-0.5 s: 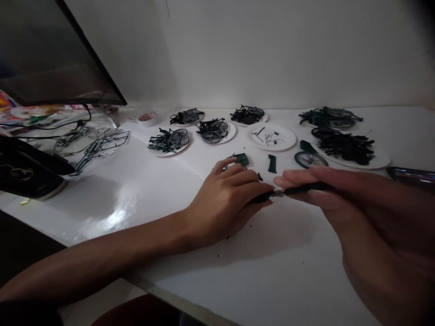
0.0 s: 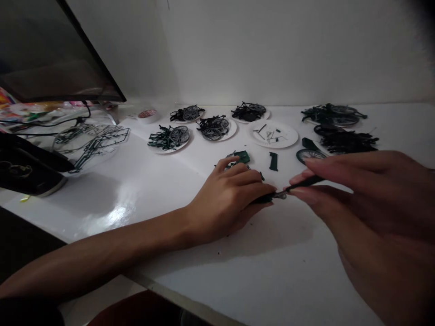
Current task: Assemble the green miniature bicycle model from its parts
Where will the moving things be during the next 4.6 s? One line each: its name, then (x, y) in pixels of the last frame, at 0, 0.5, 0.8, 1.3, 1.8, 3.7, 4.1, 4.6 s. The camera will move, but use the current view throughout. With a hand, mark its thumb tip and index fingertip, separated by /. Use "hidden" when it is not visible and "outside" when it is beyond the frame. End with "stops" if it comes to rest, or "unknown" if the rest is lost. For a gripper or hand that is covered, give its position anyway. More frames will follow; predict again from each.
small black screwdriver: hidden (300, 189) (297, 190) (291, 190) (302, 192) hidden hidden (295, 206)
green miniature bicycle frame: (251, 179) (249, 176) (247, 175) (246, 175) (237, 169) stops
small dark L-shaped part: (229, 231) (229, 231) (229, 231) (229, 231) (229, 231) (252, 209) (251, 210) (246, 218)
left hand: (274, 203)/(274, 194) (269, 199)/(270, 193) (269, 197)/(269, 193) (266, 195)/(269, 192) (253, 207)/(259, 185) (258, 214)/(265, 212) (258, 216)/(266, 214) (256, 225)/(256, 225)

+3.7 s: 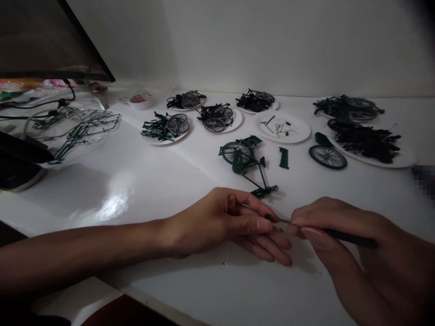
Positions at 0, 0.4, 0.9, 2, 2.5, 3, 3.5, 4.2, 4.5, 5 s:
small black screwdriver: hidden hidden (322, 217) (302, 214) (270, 242) (293, 213) (313, 188) stops
green miniature bicycle frame: (248, 168) (248, 168) (248, 168) (248, 168) (248, 168) (252, 169) (251, 169) (255, 159) (256, 165) (257, 172)
small dark L-shaped part: (268, 218) (266, 219) (257, 226) (219, 275) stops
left hand: (275, 224)/(285, 223) (275, 227)/(285, 225) (271, 236)/(270, 234) (265, 231)/(251, 226) (255, 198)/(220, 204) (240, 176)/(230, 179) (254, 212)/(241, 191) (248, 181)/(248, 176) (256, 193)/(254, 170) (262, 191)/(275, 179)

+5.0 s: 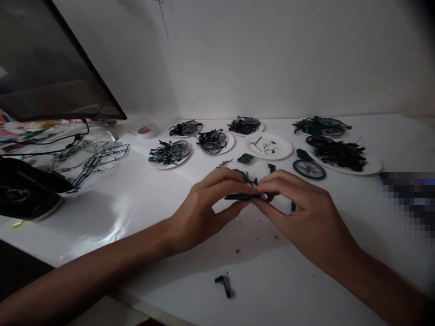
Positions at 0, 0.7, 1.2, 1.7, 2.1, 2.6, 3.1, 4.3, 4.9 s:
green miniature bicycle frame: (246, 187) (246, 188) (240, 188) (242, 188) (243, 188) (243, 185) (245, 188) (236, 185) (237, 187)
left hand: (250, 203)/(258, 193) (251, 206)/(254, 196) (250, 203)/(245, 191) (250, 209)/(243, 194) (246, 206)/(250, 195) (245, 202)/(249, 198) (248, 203)/(246, 196) (245, 196)/(243, 182) (245, 198)/(241, 186)
right hand: (255, 198)/(253, 197) (253, 199)/(254, 199) (250, 196)/(250, 195) (254, 197)/(255, 198) (256, 198)/(261, 199) (252, 194)/(255, 189) (267, 187)/(263, 186) (253, 244)/(245, 251) (261, 234)/(238, 240)

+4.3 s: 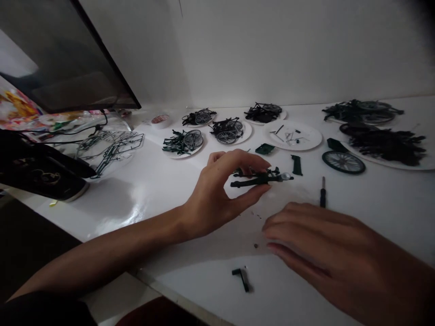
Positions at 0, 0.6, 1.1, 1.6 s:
right hand: (277, 242)/(267, 249) (287, 231)/(258, 236) (305, 230)/(272, 230) unknown

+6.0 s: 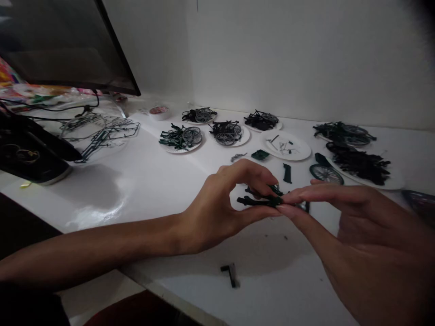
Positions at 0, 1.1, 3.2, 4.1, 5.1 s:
green miniature bicycle frame: (264, 197) (263, 196) (265, 201) (264, 187) (279, 188)
left hand: (289, 221)/(278, 188) (289, 223)/(274, 184) (296, 230)/(277, 189) (281, 203)/(284, 180) (277, 214)/(293, 201)

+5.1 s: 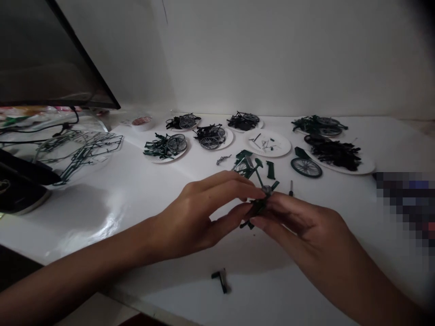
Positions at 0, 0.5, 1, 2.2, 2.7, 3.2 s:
left hand: (253, 215)/(266, 200) (264, 230)/(266, 214) (258, 222)/(279, 219) (261, 228)/(274, 227) (277, 251)/(259, 201) (256, 210)/(255, 193)
right hand: (251, 214)/(246, 212) (262, 216)/(263, 231) (263, 218)/(265, 233) (260, 217)/(253, 230) (254, 209)/(241, 209) (248, 204)/(240, 193)

